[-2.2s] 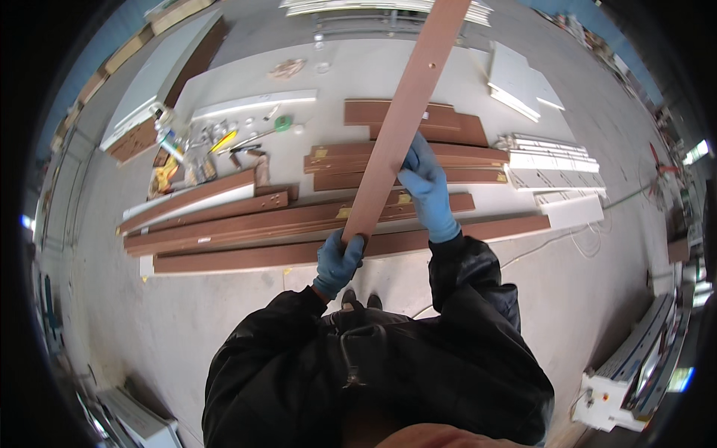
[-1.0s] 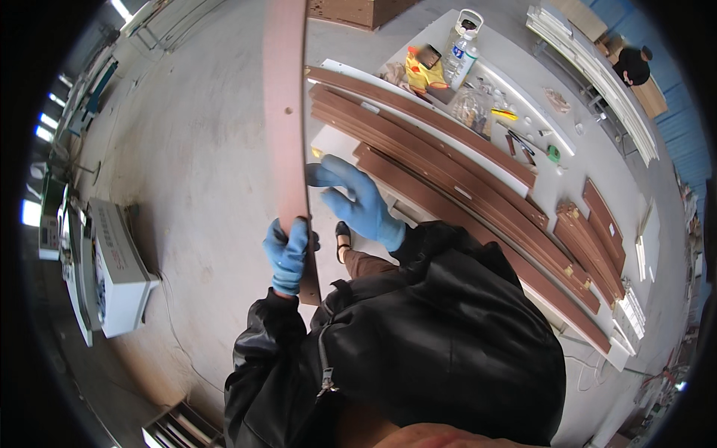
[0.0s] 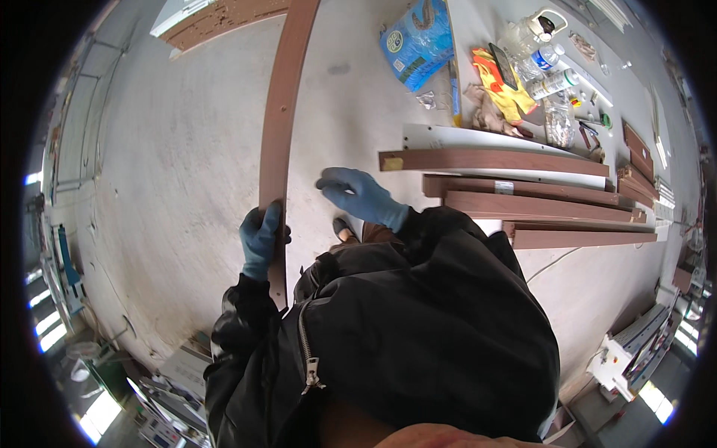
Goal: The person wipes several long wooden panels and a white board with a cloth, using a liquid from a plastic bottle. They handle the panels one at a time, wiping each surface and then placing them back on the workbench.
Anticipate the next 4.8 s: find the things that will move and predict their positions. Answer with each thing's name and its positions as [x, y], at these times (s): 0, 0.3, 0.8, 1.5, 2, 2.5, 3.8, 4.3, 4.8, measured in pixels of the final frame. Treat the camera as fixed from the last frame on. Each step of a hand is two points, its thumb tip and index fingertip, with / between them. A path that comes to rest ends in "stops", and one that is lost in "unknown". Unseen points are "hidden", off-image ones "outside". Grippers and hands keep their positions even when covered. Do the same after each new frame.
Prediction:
long brown wooden panel with white label: [279, 118] [301, 34] outside outside [450, 4] [454, 10] [465, 2] outside outside
beige wiping cloth: [583, 47] [583, 47] [583, 47] [583, 47] [583, 47] [573, 41] outside outside outside
left hand: [275, 204]/[279, 213] [272, 97]/[273, 115] [309, 18]/[299, 31] outside outside outside outside stops
right hand: [325, 192]/[324, 181] [351, 125]/[355, 121] [376, 49]/[382, 52] [490, 8]/[494, 13] [563, 44]/[578, 52] [562, 39]/[573, 42] outside outside outside

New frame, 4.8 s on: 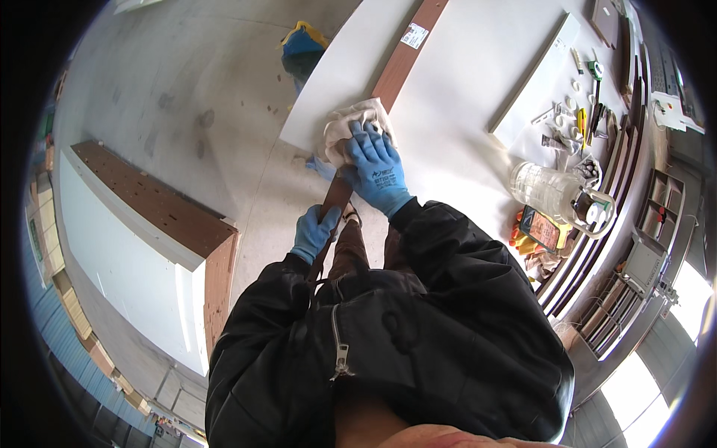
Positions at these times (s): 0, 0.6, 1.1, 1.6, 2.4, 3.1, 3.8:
long brown wooden panel with white label: [364, 129] [367, 133] [375, 124] [369, 124] [381, 150] [389, 126] [377, 145]
beige wiping cloth: [356, 129] [386, 57] [413, 20] [466, 2] [410, 102] [374, 144] [410, 77]
left hand: [337, 208]/[332, 218] [336, 215]/[331, 223] [335, 220]/[331, 226] [328, 215]/[330, 222] [353, 209]/[341, 215] [356, 207]/[344, 214] [355, 204]/[339, 202]
right hand: [345, 176]/[349, 145] [383, 84]/[386, 57] [406, 35]/[408, 17] outside [399, 133]/[400, 109] [380, 179]/[373, 156] [407, 100]/[405, 77]

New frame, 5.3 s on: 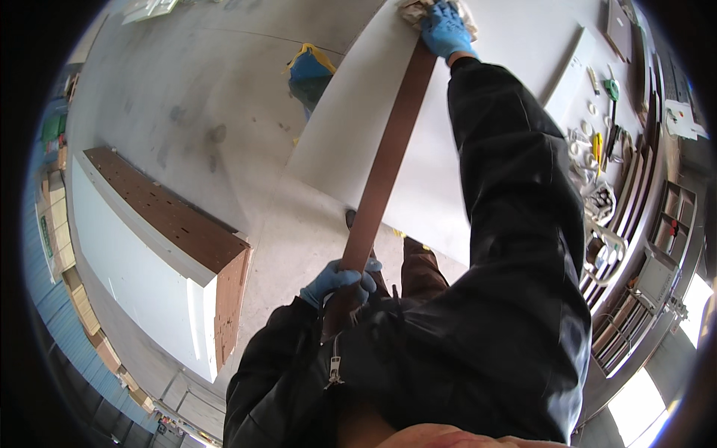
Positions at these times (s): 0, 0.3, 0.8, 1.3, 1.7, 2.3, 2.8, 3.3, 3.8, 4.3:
long brown wooden panel with white label: [383, 174] [384, 170] [383, 168] [385, 168] [379, 178] [347, 156] [225, 166] [345, 187] [372, 194] [388, 188]
beige wiping cloth: [435, 13] [428, 27] [411, 55] [422, 34] [375, 154] outside [133, 223] [272, 242] [481, 63] [454, 97]
left hand: [356, 274]/[374, 266] [353, 270]/[374, 264] [354, 270]/[369, 263] [359, 269]/[372, 264] [360, 265]/[371, 258] [389, 238]/[385, 223] [153, 302]/[100, 319] [261, 278]/[232, 242] [296, 293]/[282, 264] [312, 300]/[302, 283]
right hand: [422, 20]/[429, 4] [416, 32]/[420, 12] [401, 77]/[404, 49] [407, 53]/[415, 28] [356, 190]/[367, 156] outside [169, 238]/[127, 243] [289, 267]/[265, 257] [465, 75]/[477, 59] [440, 114]/[451, 88]

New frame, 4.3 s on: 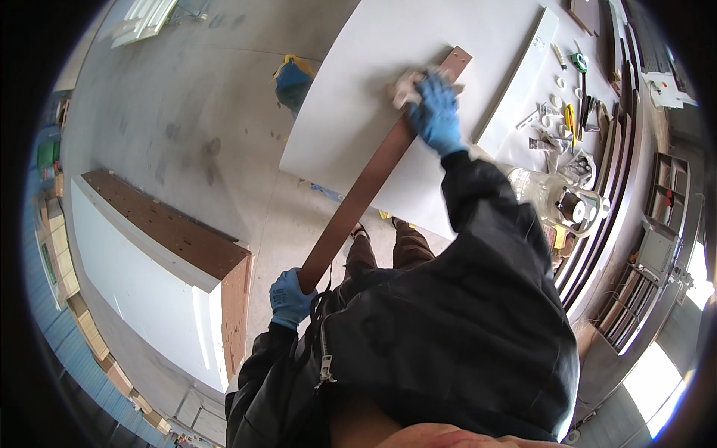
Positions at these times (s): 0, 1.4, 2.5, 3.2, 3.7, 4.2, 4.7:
long brown wooden panel with white label: [373, 177] [375, 176] [212, 320] [212, 324] [222, 323] stops
beige wiping cloth: [421, 87] [464, 47] hidden hidden hidden hidden hidden
left hand: [312, 287]/[301, 272] [327, 311]/[314, 298] [212, 351]/[207, 363] [213, 338]/[214, 335] [217, 338]/[219, 334] [216, 339]/[221, 338] [224, 340]/[235, 338]
right hand: [411, 104]/[418, 80] [457, 44]/[478, 40] [222, 275]/[219, 258] [208, 280]/[203, 263] [224, 266]/[224, 248] [223, 267]/[220, 250] [224, 263]/[225, 246]

